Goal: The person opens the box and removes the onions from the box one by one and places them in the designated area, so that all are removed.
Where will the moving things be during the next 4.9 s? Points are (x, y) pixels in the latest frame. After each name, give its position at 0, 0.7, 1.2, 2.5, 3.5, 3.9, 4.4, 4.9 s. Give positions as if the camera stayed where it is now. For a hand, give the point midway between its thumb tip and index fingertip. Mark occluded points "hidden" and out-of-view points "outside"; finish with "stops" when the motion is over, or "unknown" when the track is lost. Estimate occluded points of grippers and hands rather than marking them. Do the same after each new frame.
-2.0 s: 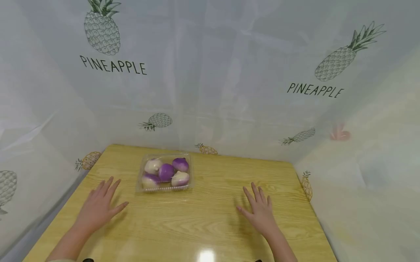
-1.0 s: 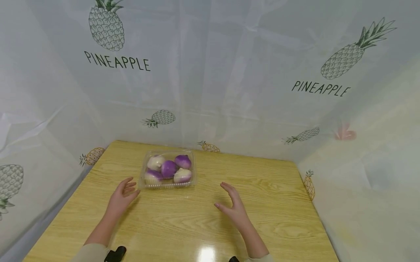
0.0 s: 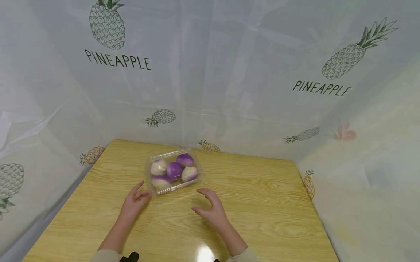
clear plastic clamshell box: (173, 172) (179, 175) (194, 180) (209, 185) stops
purple onion: (185, 160) (188, 162) (203, 167) (216, 172) (222, 172) (222, 172) (218, 171) (218, 171)
white and purple onion: (190, 174) (196, 174) (211, 180) (225, 185) (230, 186) (230, 186) (227, 184) (227, 184)
left hand: (145, 190) (157, 195) (173, 198) (190, 207) (196, 210) (197, 213) stops
right hand: (194, 202) (192, 206) (192, 209) (196, 217) stops

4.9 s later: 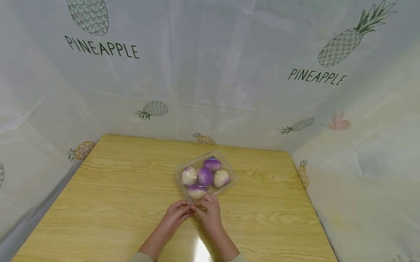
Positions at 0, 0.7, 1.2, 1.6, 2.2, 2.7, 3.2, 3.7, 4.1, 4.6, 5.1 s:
clear plastic clamshell box: (205, 178) (204, 180) (202, 181) (201, 180) (201, 180) (201, 180) (201, 180) (200, 179) (197, 178) (191, 178) (186, 179)
purple onion: (213, 164) (211, 166) (209, 166) (208, 166) (209, 166) (210, 166) (210, 166) (209, 166) (210, 167) (206, 172) (203, 176)
white and purple onion: (222, 178) (220, 179) (219, 180) (217, 180) (218, 180) (217, 181) (217, 182) (216, 181) (212, 183) (203, 188) (195, 191)
left hand: (191, 209) (189, 210) (188, 210) (188, 209) (187, 208) (183, 206) (181, 204) (184, 207) (186, 208) (190, 211) (192, 212)
right hand: (191, 210) (190, 214) (188, 215) (187, 215) (188, 212) (211, 203) (229, 193) (229, 191) (224, 197) (214, 205) (202, 213)

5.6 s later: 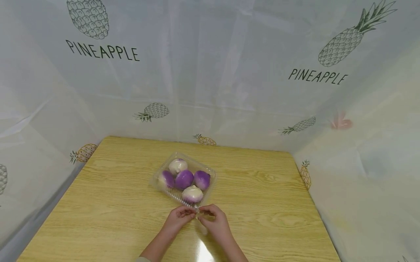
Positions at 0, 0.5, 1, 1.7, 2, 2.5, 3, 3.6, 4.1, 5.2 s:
left hand: (195, 217) (196, 217) (196, 218) (195, 219) (194, 220) (194, 219) (191, 218) (190, 218) (191, 217) (165, 203)

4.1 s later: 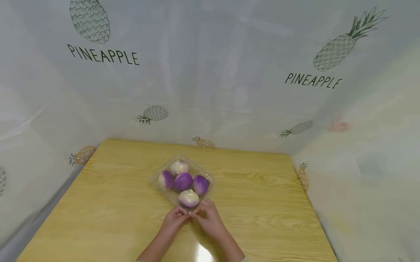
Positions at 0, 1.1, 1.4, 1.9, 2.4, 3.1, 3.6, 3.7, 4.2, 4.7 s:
clear plastic clamshell box: (184, 184) (184, 188) (184, 189) (184, 191) (183, 192) (182, 192) (182, 192) (182, 191) (177, 189) (172, 190)
purple onion: (201, 185) (202, 187) (202, 186) (202, 186) (201, 187) (199, 188) (199, 188) (199, 188) (193, 184) (188, 184)
white and purple onion: (188, 199) (193, 201) (194, 202) (196, 203) (196, 205) (194, 205) (195, 206) (195, 206) (190, 202) (185, 202)
left hand: (189, 219) (164, 205) (155, 202) (151, 199) (151, 202) (149, 205) (151, 206) (151, 206) (146, 206) (140, 206)
right hand: (191, 219) (201, 222) (203, 223) (208, 221) (211, 212) (216, 185) (217, 165) (218, 161) (211, 151) (208, 141)

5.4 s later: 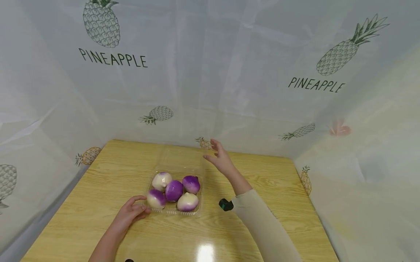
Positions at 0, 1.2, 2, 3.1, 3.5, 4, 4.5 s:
purple onion: (191, 184) (190, 185) (190, 185) (191, 183) (197, 178) (211, 174) (215, 178)
right hand: (207, 148) (192, 179) (189, 185) (189, 184) (197, 179) (211, 174) (216, 177)

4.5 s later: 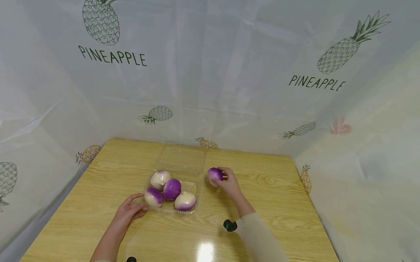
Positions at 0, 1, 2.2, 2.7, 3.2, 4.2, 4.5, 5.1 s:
white and purple onion: (185, 201) (185, 201) (185, 201) (185, 201) (185, 201) (185, 200) (185, 200) (190, 191)
right hand: (216, 176) (212, 182) (203, 183) (191, 190) (183, 198) (181, 203) (182, 202) (189, 192)

